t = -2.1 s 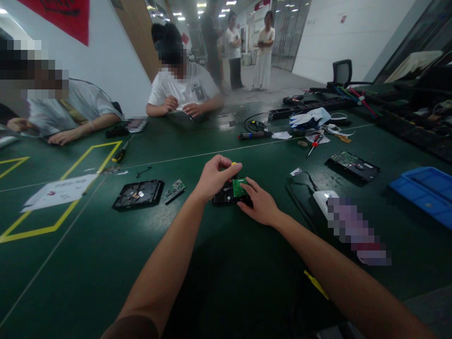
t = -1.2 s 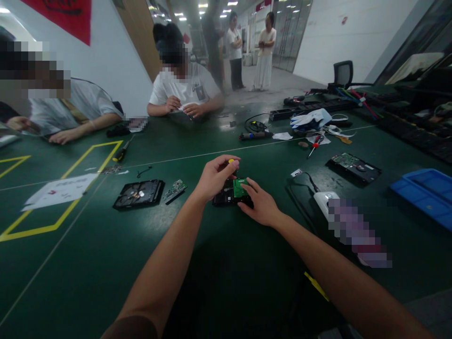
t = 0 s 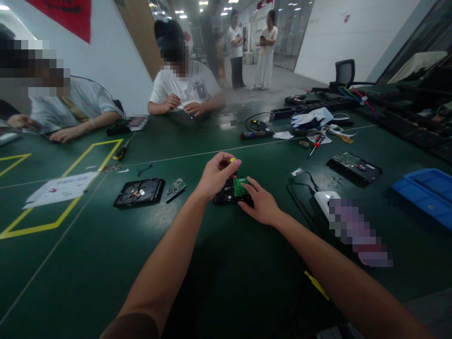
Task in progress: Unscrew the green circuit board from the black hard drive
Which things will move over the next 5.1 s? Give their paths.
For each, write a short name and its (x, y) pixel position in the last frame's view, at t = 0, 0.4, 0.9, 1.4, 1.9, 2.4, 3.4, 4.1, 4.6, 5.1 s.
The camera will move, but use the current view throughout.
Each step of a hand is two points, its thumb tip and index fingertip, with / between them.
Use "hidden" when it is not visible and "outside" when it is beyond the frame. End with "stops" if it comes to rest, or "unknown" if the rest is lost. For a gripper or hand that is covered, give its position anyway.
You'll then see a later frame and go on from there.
left hand: (240, 161)/(237, 161) (235, 159)/(239, 155) (238, 159)/(243, 156) (241, 163)/(233, 158) (234, 156)/(241, 158) (236, 160)/(231, 157) (238, 160)/(239, 159) (230, 157)/(238, 155) (236, 158)/(236, 158) (239, 162)/(236, 154)

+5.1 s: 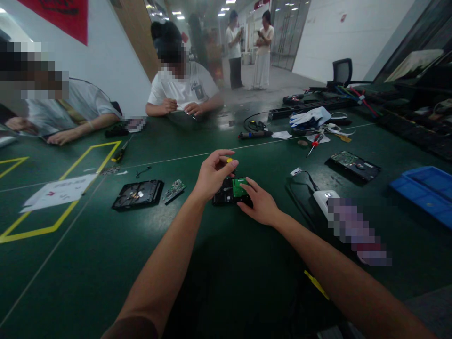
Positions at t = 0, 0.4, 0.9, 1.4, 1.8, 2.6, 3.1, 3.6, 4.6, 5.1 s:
right hand: (240, 203)/(240, 184) (240, 203)/(240, 184) (240, 202)/(240, 184) (240, 202)/(240, 184) (242, 201)/(243, 183) (298, 205)/(317, 189) (289, 198)/(305, 181) (256, 185)/(254, 186) (242, 203)/(243, 186) (243, 204)/(243, 186)

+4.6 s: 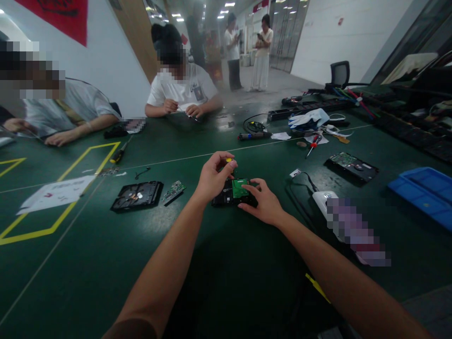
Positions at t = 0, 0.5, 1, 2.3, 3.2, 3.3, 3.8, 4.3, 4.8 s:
left hand: (236, 162)/(234, 157) (235, 163)/(233, 158) (233, 162)/(236, 156) (234, 165)/(237, 154) (234, 166)/(241, 150) stops

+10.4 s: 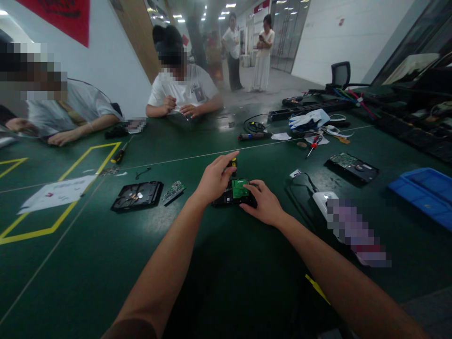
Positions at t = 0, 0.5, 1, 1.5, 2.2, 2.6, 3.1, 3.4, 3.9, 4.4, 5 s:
yellow and black screwdriver: (233, 169) (232, 168) (234, 168) (230, 168) (225, 166) (224, 165) (224, 165) (223, 163) (252, 178) (268, 178) (271, 179)
left hand: (233, 167)/(240, 151) (233, 166)/(238, 154) (230, 166)/(240, 152) (236, 168)/(238, 154) (231, 165)/(228, 155) (226, 163)/(225, 148) (230, 164)/(227, 152) (228, 162)/(226, 149) (259, 182)/(253, 173) (237, 195)/(225, 172) (236, 209)/(224, 174)
right hand: (243, 204)/(244, 186) (243, 204)/(244, 186) (243, 204)/(244, 186) (243, 204)/(244, 186) (243, 204)/(244, 186) (243, 203)/(244, 186) (243, 204)/(244, 186) (243, 204)/(244, 186) (258, 188)/(257, 172) (264, 183)/(266, 171) (262, 176)/(263, 171)

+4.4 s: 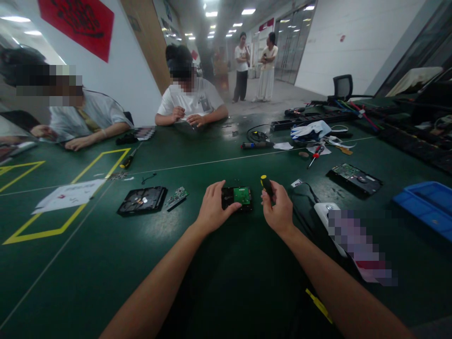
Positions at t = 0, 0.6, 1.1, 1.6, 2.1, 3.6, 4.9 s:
yellow and black screwdriver: (268, 187) (271, 189) (256, 184) (240, 176) (247, 183) (262, 212) (265, 207)
black hard drive with green circuit board: (235, 199) (235, 200) (230, 205) (227, 207) (227, 207) (228, 207) (235, 209)
left hand: (238, 203)/(227, 180) (237, 217)/(227, 182) (228, 225)/(223, 188) (226, 228)/(222, 190) (225, 226)/(221, 189) (214, 202)/(212, 195) (223, 204)/(224, 198)
right hand: (265, 192)/(267, 181) (263, 186)/(264, 180) (252, 185)/(253, 187) (236, 179)/(237, 178) (243, 185)/(245, 185) (246, 209)/(247, 208) (250, 208)/(252, 207)

